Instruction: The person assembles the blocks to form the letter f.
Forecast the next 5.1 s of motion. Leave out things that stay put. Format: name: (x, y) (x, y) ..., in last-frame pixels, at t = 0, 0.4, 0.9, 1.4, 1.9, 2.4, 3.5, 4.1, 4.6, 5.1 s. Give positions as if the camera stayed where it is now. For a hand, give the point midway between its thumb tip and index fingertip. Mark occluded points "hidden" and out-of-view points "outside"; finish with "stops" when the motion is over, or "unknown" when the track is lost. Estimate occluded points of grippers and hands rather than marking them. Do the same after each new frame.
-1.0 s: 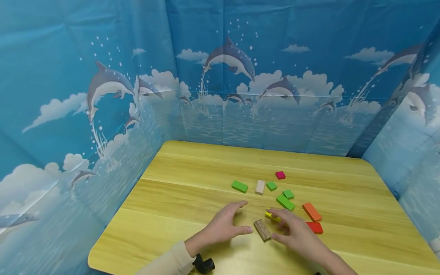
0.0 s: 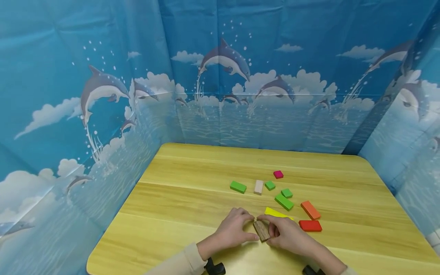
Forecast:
brown wood-grain block: (261, 231) (260, 233) (255, 238) stops
left hand: (264, 229) (264, 234) (261, 240) (259, 238) (260, 238) (259, 226) (257, 220) stops
right hand: (268, 230) (266, 235) (262, 242) (261, 240) (262, 238) (270, 222) (283, 216) (283, 217) (281, 212) (277, 204)

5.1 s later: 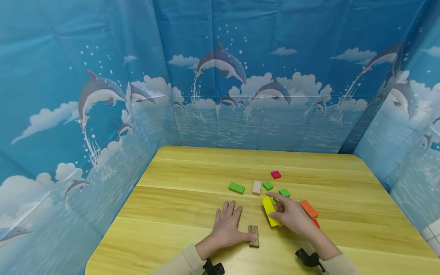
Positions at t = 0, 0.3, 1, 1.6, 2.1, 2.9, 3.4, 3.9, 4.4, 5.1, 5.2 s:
long yellow block: (271, 212) (267, 208) (258, 207) (255, 211) (256, 211) (254, 212) (254, 215) stops
right hand: (274, 204) (271, 201) (263, 201) (261, 207) (261, 210) (261, 211) (265, 200) (264, 187) stops

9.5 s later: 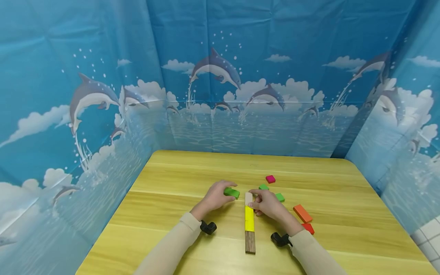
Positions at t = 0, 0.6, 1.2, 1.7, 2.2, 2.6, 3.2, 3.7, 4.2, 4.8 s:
left hand: (243, 191) (243, 194) (242, 193) (245, 194) (247, 195) (248, 196) (249, 196) (249, 196) (249, 195) (259, 211)
right hand: (255, 198) (255, 198) (255, 197) (255, 198) (255, 198) (255, 198) (255, 198) (255, 197) (262, 189) (279, 198)

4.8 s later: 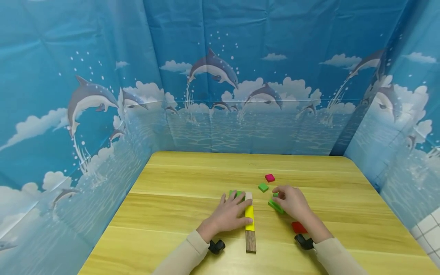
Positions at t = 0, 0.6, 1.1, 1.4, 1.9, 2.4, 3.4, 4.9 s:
green rectangular block: (276, 206) (276, 205) (277, 205) (276, 206) (275, 206) (272, 204) (262, 196) (259, 198)
right hand: (279, 196) (282, 205) (282, 206) (280, 207) (278, 204) (275, 201) (267, 194) (264, 196)

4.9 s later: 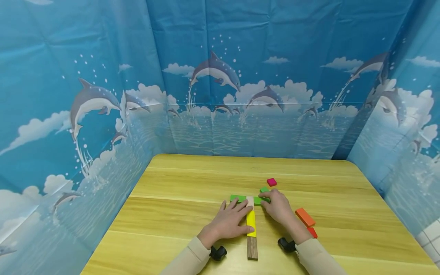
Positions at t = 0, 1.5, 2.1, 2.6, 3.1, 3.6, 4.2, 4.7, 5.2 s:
orange rectangular block: (305, 217) (305, 217) (305, 217) (305, 217) (305, 217) (304, 217) (305, 216) (302, 203) (293, 196)
right hand: (267, 199) (287, 196) (301, 202) (307, 209) (307, 212) (306, 211) (308, 210) (305, 197) (297, 190)

